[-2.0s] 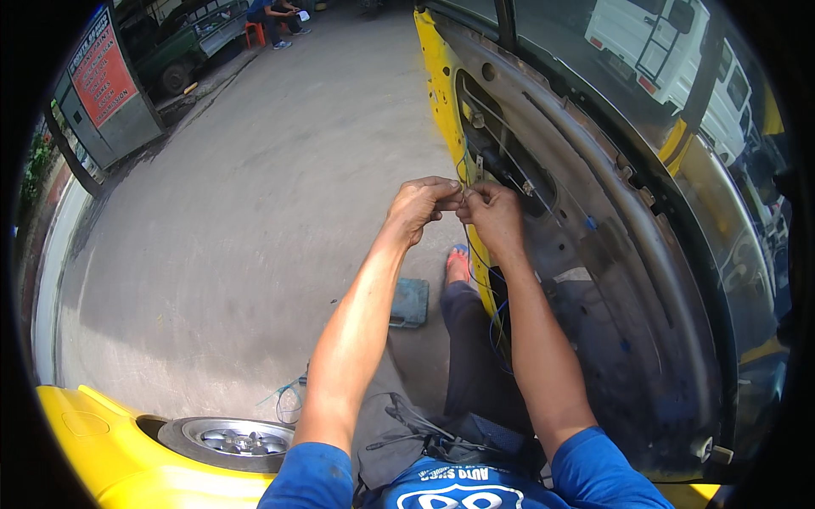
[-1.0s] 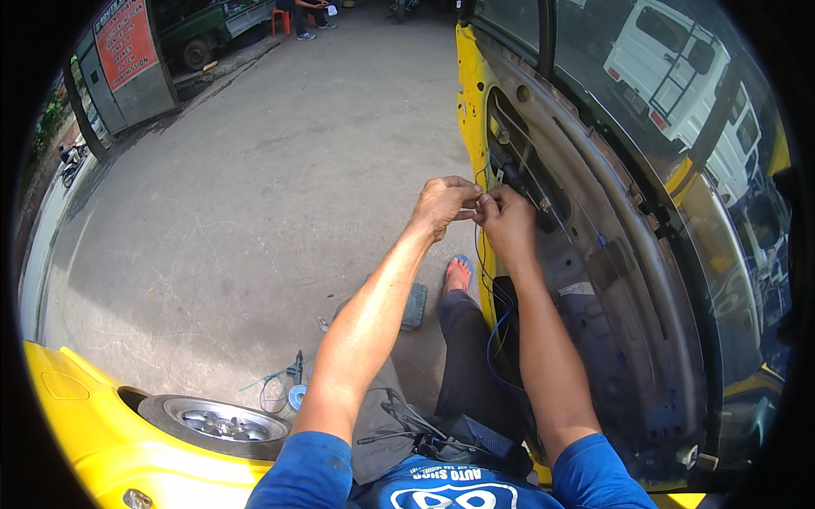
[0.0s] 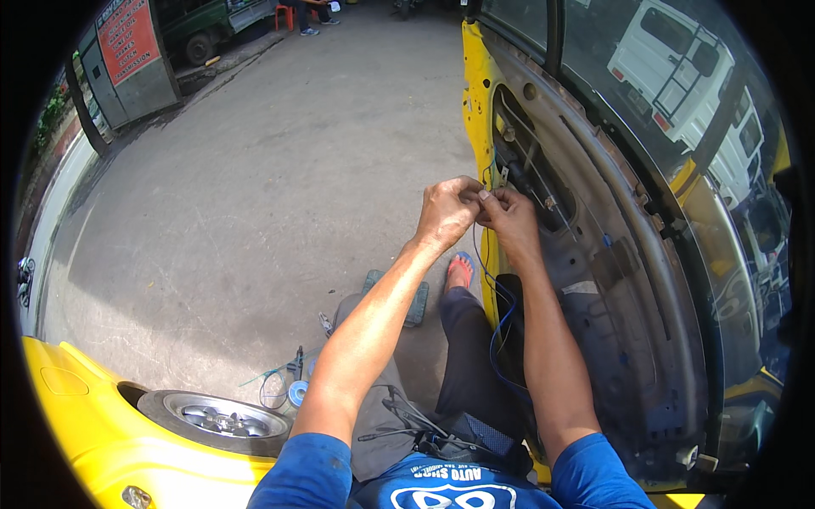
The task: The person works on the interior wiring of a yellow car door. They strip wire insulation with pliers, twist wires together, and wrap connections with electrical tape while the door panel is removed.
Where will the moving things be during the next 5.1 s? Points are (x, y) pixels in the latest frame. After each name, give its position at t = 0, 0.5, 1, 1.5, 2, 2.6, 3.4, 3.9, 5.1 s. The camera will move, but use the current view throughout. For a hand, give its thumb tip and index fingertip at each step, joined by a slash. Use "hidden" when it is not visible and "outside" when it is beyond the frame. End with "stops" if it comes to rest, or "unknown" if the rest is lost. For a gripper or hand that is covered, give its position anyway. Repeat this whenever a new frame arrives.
long blue wire: (513, 305) (519, 321) (510, 319) (516, 324) (521, 328) (516, 331) (497, 306) (487, 307) (485, 303)
left hand: (476, 202)/(478, 190) (485, 193)/(486, 189) (486, 198)/(490, 194) (488, 212)/(492, 204) (491, 200)/(496, 202) (495, 194)/(499, 200) (492, 208)/(492, 208) (490, 210)/(490, 206) (492, 197)/(493, 198)
right hand: (486, 195)/(480, 200) (490, 190)/(486, 191) (499, 187)/(499, 184) (502, 192)/(502, 187) (504, 189)/(504, 186) (507, 204)/(506, 196) (499, 220)/(504, 213) (495, 219)/(496, 211) (498, 213)/(502, 207)

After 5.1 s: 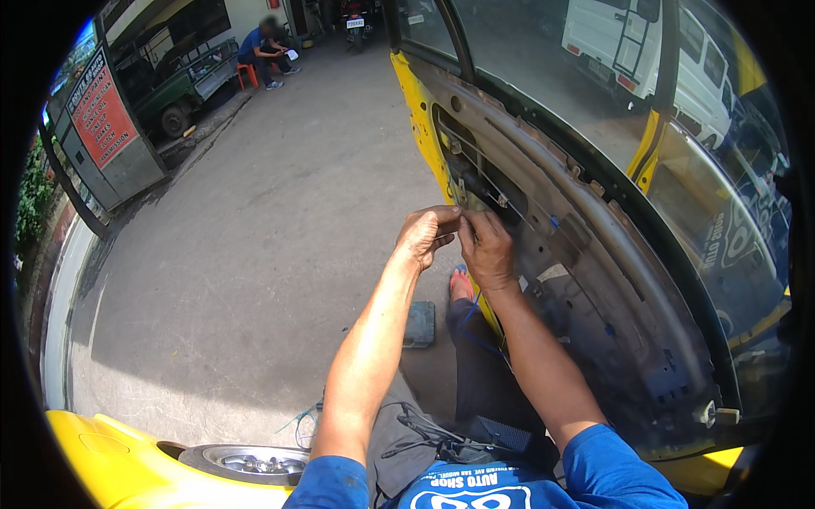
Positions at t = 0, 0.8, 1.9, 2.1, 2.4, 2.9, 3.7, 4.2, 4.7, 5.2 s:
left hand: (455, 209)/(459, 210) (460, 208)/(465, 207) (452, 212)/(455, 216) (451, 212)/(454, 217) (449, 216)/(456, 216) (446, 216)/(452, 217) (445, 217)/(452, 217) (445, 216)/(450, 214) (444, 206)/(442, 204) (453, 212)/(454, 206)

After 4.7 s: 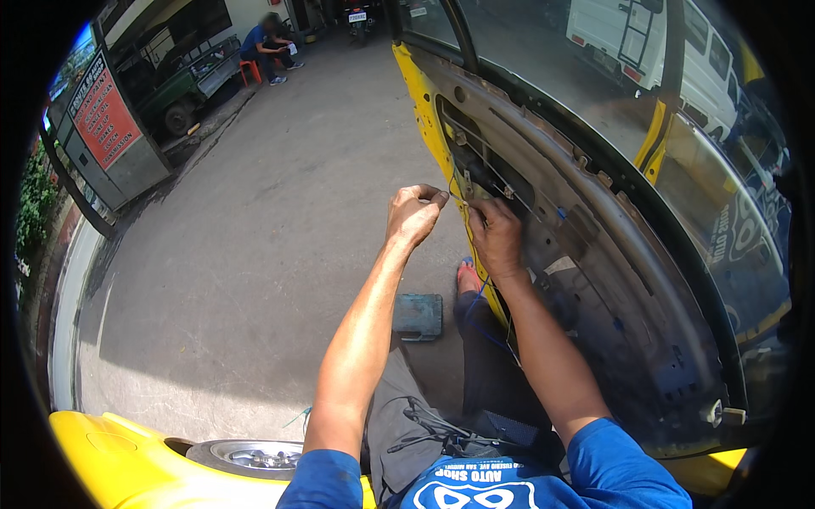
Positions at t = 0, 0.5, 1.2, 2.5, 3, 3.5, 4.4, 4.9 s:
long blue wire: (476, 300) (479, 298) (480, 298) (485, 303) (481, 307) (482, 303) (488, 297) (496, 290)
left hand: (450, 198)/(447, 196) (459, 204)/(460, 198) (453, 210)/(455, 203) (450, 212)/(453, 205) (447, 213)/(451, 208) (448, 211)/(450, 207) (444, 213)/(448, 213) (452, 208)/(454, 203)
right hand: (471, 211)/(472, 203) (471, 210)/(472, 203) (462, 212)/(465, 207) (460, 219)/(464, 216) (462, 216)/(463, 219) (462, 221)/(466, 213) (460, 214)/(461, 215) (463, 216)/(468, 211)

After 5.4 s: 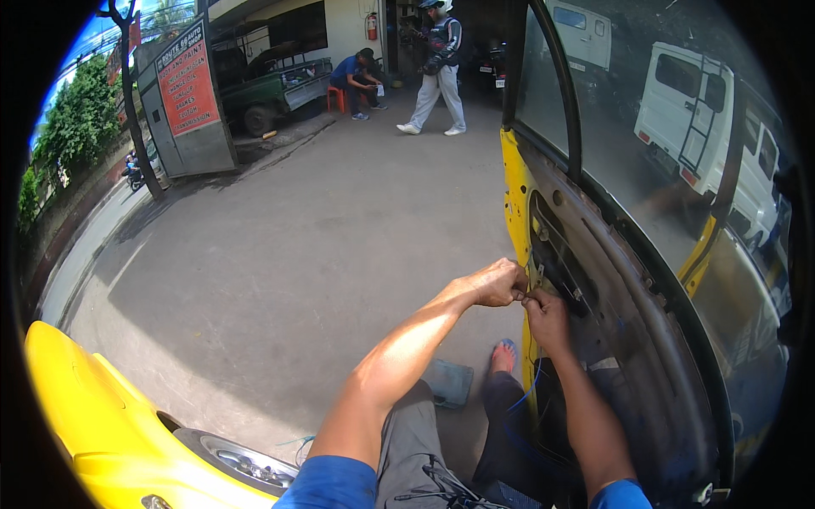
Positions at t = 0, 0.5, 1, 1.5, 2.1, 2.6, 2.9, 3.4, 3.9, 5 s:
long blue wire: (527, 394) (519, 395) (509, 393) (505, 382) (474, 380) (489, 391) (489, 391) (495, 398) (485, 399) (491, 388)
short black lead wire: (528, 258) (523, 261) (517, 272) (510, 261) (480, 233) (506, 260) (509, 263) (521, 272) (520, 275) (524, 261)
long-nose pliers: hidden hidden hidden hidden hidden hidden hidden (534, 358) (528, 318) (534, 315)
left hand: (517, 296)/(521, 292) (507, 297)/(510, 293) (497, 284)/(502, 273) (497, 287)/(494, 287) (458, 250)/(456, 247) (483, 276)/(479, 272) (487, 280)/(486, 279) (508, 288)/(509, 290) (504, 291)/(507, 296) (516, 282)/(515, 283)
right hand: (527, 299)/(524, 302) (522, 302)/(515, 302) (513, 305)/(509, 306) (538, 417)/(539, 404) outside outside outside (524, 364)/(530, 372) (521, 326)/(525, 327) (523, 317)/(527, 323)

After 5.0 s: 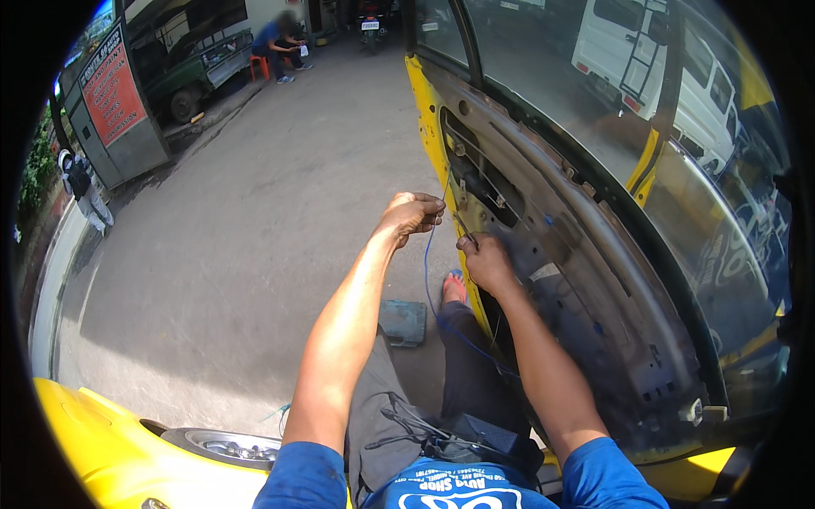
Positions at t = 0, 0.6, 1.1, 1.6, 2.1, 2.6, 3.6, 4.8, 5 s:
long-nose pliers: (467, 235) (451, 193) (452, 192) (450, 199) (451, 202) (451, 206) (452, 238) (460, 235) (460, 240)
left hand: (442, 204)/(442, 206) (436, 211)/(439, 215) (435, 215)/(440, 219) (429, 226)/(427, 221) (435, 225)/(434, 223) (431, 225)/(430, 222) (429, 225)/(427, 220) (440, 223)/(438, 218) (440, 227)/(439, 223)
right hand: (455, 238)/(461, 245) (437, 201)/(437, 204) (435, 202)/(438, 207) (430, 211)/(436, 215) (435, 212)/(436, 220) (439, 214)/(444, 224) (444, 243)/(456, 252) (457, 237)/(470, 249) (458, 241)/(469, 251)

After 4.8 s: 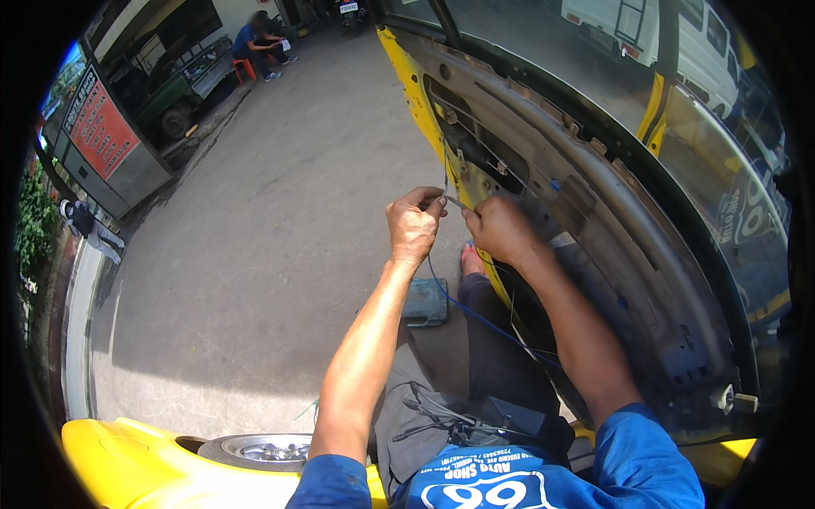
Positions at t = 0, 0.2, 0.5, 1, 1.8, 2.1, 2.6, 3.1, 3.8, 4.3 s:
left hand: (442, 198)/(440, 193) (443, 203)/(442, 198) (445, 203)/(442, 196) (441, 200)/(440, 196) (441, 200)/(441, 196) (441, 200)/(440, 197) (446, 201)/(444, 195) (453, 185)/(453, 195) (449, 192)/(453, 200) (454, 181)/(457, 196)
right hand: (462, 212)/(478, 222) (463, 215)/(477, 224) (464, 219)/(477, 228) (465, 211)/(482, 225) (463, 217)/(480, 226) (460, 217)/(478, 225) (467, 215)/(482, 223) (467, 215)/(482, 224) (449, 223)/(458, 236) (454, 223)/(460, 228)

